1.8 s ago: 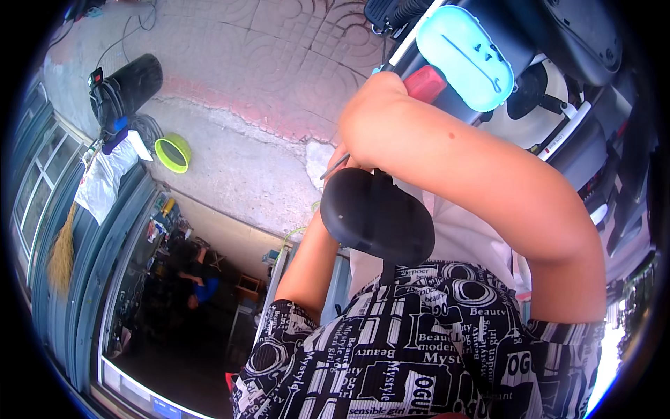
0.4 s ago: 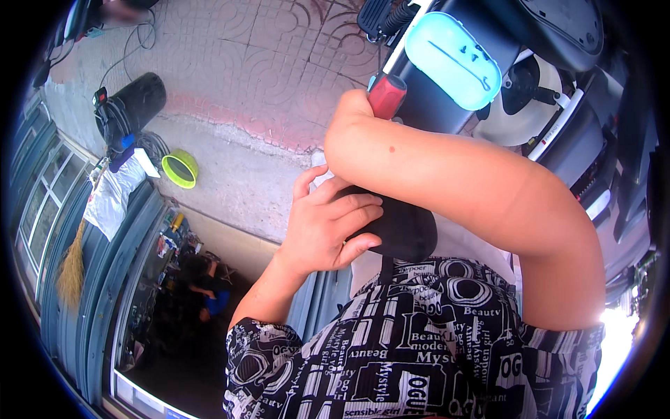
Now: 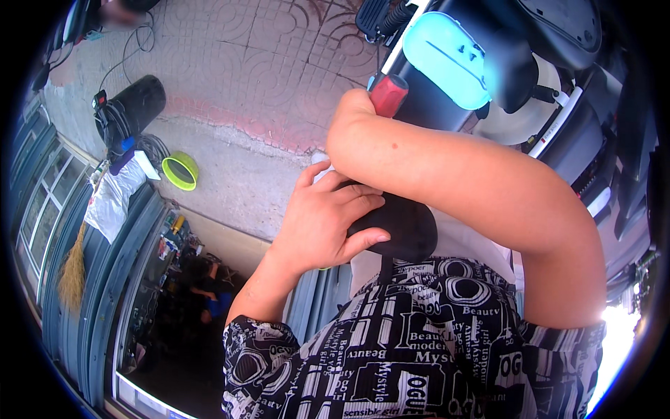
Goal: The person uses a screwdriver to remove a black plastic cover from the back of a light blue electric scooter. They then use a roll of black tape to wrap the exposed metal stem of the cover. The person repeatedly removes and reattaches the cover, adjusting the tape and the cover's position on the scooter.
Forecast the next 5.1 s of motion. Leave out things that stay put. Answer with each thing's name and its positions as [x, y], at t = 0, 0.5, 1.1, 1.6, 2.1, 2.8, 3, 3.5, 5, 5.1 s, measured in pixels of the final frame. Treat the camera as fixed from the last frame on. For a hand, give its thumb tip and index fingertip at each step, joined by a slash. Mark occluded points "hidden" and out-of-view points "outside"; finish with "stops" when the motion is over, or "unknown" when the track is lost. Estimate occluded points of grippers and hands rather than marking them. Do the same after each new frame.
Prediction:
red-handled screwdriver: [380, 106] [366, 133] [377, 132] [352, 142] [377, 136] [369, 130] [360, 130] [374, 142] [464, 239] [462, 244]
roll of black tape: hidden hidden [384, 161] [381, 166] [374, 154] [369, 150] [369, 155] hidden [434, 209] [431, 216]
left hand: [388, 237]/[376, 201] [384, 228]/[379, 191] [379, 223]/[377, 185] [372, 196]/[376, 182] [374, 198]/[377, 185] [372, 191]/[377, 183] [365, 174]/[376, 182] [345, 155]/[377, 178] [377, 172]/[378, 148] [378, 173]/[377, 147]
right hand: [389, 168]/[372, 158] [402, 171]/[392, 141] [403, 164]/[398, 140] [395, 159]/[387, 147] [384, 166]/[388, 139] [380, 160]/[365, 138] [380, 154]/[365, 140] [386, 158]/[381, 149] [434, 234]/[446, 213] [430, 231]/[440, 216]

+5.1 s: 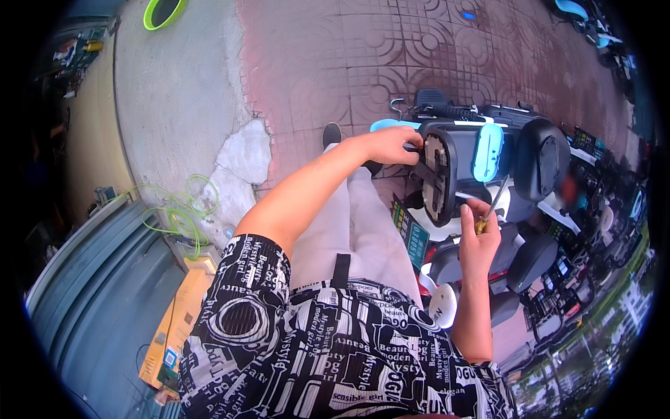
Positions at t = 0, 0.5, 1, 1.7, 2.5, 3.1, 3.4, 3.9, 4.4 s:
red-handled screwdriver: [482, 224] [431, 224] [415, 189] [411, 206] [412, 210] [409, 207] [404, 206] [409, 205] [408, 202]
roll of black tape: [471, 198] [414, 195] [419, 167] [419, 179] [417, 181] [408, 174] [407, 171] [415, 182] [414, 162]
left hand: [415, 160]/[419, 149] [424, 167]/[416, 157] [422, 144]/[425, 168] [416, 164]/[423, 170] [424, 172]/[433, 166] [424, 170]/[433, 169] [423, 170]/[433, 169] [427, 173]/[437, 170] [424, 165]/[436, 169]
right hand: [467, 206]/[469, 204] [421, 205]/[411, 208] [404, 174]/[407, 173] [405, 185]/[411, 185] [406, 194]/[409, 187] [429, 186]/[409, 175] [425, 188]/[407, 175] [435, 187]/[421, 181] [426, 186]/[419, 167]

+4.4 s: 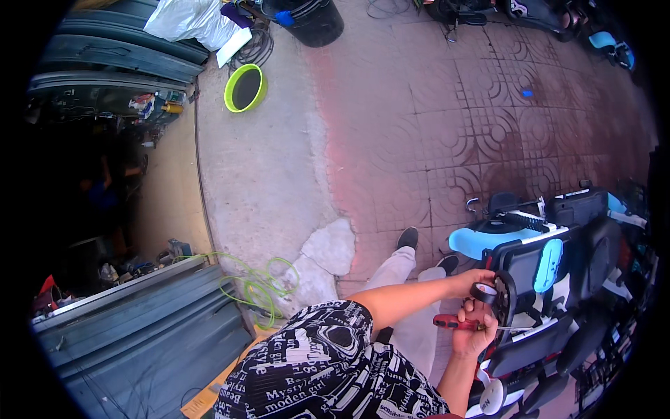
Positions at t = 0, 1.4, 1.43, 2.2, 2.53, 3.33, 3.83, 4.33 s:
red-handled screwdriver: [474, 326] [452, 303] [453, 302] [453, 300] [456, 307] [474, 323] [509, 335] [488, 376]
roll of black tape: [484, 292] [469, 295] [469, 294] [469, 294] [473, 300] [485, 312] [520, 331] [501, 366]
left hand: [492, 284]/[502, 286] [474, 277]/[485, 274] [475, 277]/[486, 275] [482, 278]/[492, 278] [475, 287]/[486, 280] [488, 289]/[494, 287] [494, 284]/[500, 283] [497, 288]/[503, 286]
right hand: [490, 313]/[487, 296] [475, 285]/[463, 289] [476, 285]/[463, 288] [476, 285]/[467, 286] [478, 291]/[468, 297] [488, 302]/[480, 305] [523, 319]/[516, 310] [509, 354]/[502, 352]

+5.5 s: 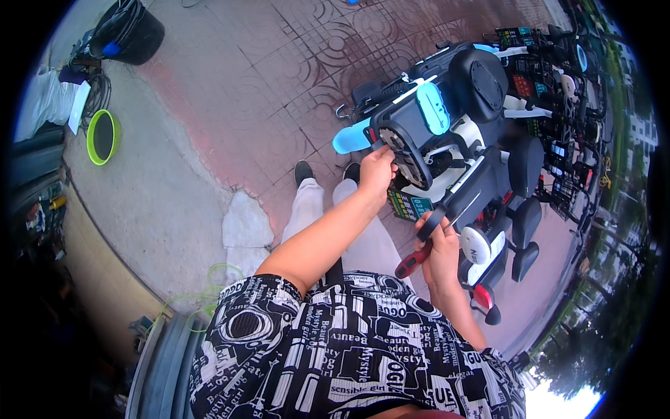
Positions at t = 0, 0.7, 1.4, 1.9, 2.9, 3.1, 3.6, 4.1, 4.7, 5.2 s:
red-handled screwdriver: [432, 242] [449, 236] [458, 221] [461, 217] stops
roll of black tape: [430, 224] [447, 208] [453, 202] [458, 197] [447, 196] [455, 194] [457, 198] [454, 195] stops
left hand: [391, 152]/[391, 148] [378, 168]/[381, 166] [390, 162]/[387, 157] [401, 168]/[387, 154] [422, 174]/[397, 154] [403, 165]/[391, 149] [386, 145]/[385, 134] [401, 154]/[399, 151] [403, 154]/[407, 149] [412, 168]/[409, 155]
right hand: [432, 219]/[426, 217] [450, 207]/[443, 206] [455, 201]/[455, 204] [458, 197]/[459, 201] [449, 194]/[450, 197] [455, 193]/[457, 198] [459, 197]/[460, 200] [455, 196]/[457, 198] stops

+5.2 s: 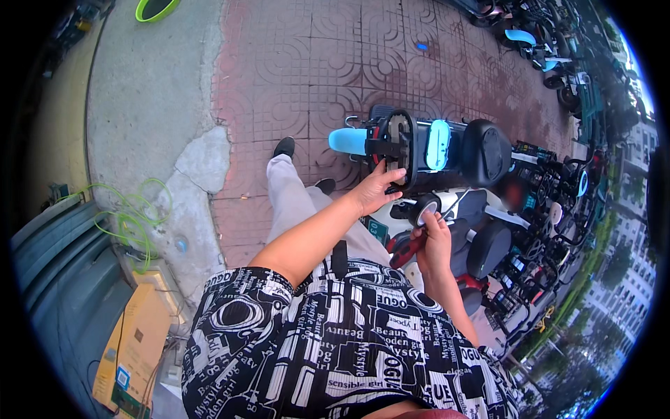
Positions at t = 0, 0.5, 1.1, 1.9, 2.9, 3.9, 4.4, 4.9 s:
left hand: [401, 168]/[402, 161] [390, 144]/[383, 149] [405, 137]/[403, 141] [405, 139]/[396, 142] [387, 146]/[385, 138] [406, 138]/[402, 144] [398, 145]/[384, 134] [379, 143]/[376, 136]

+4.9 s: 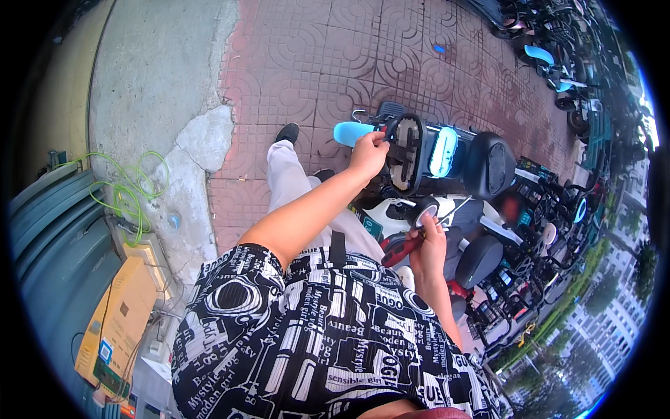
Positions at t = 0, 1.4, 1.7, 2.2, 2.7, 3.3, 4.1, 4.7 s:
red-handled screwdriver: [423, 235] [431, 238] [437, 245] [424, 251] [437, 257] [459, 251] [397, 219] hidden
roll of black tape: [425, 213] [403, 215] [401, 226] [390, 238] [410, 241] [391, 232] [401, 184] [372, 172]
left hand: [385, 143]/[383, 135] [400, 207]/[405, 192] [399, 215]/[405, 204] [387, 225]/[390, 214] [403, 232]/[402, 223] [400, 227]/[400, 219] [393, 171]/[402, 164] [373, 141]/[368, 140]
right hand: [427, 214]/[424, 217] [415, 227]/[418, 216] [422, 235]/[423, 219] [408, 249]/[410, 242] [431, 250]/[431, 250] [454, 231]/[449, 231] [381, 206]/[390, 205] [364, 175]/[370, 174]

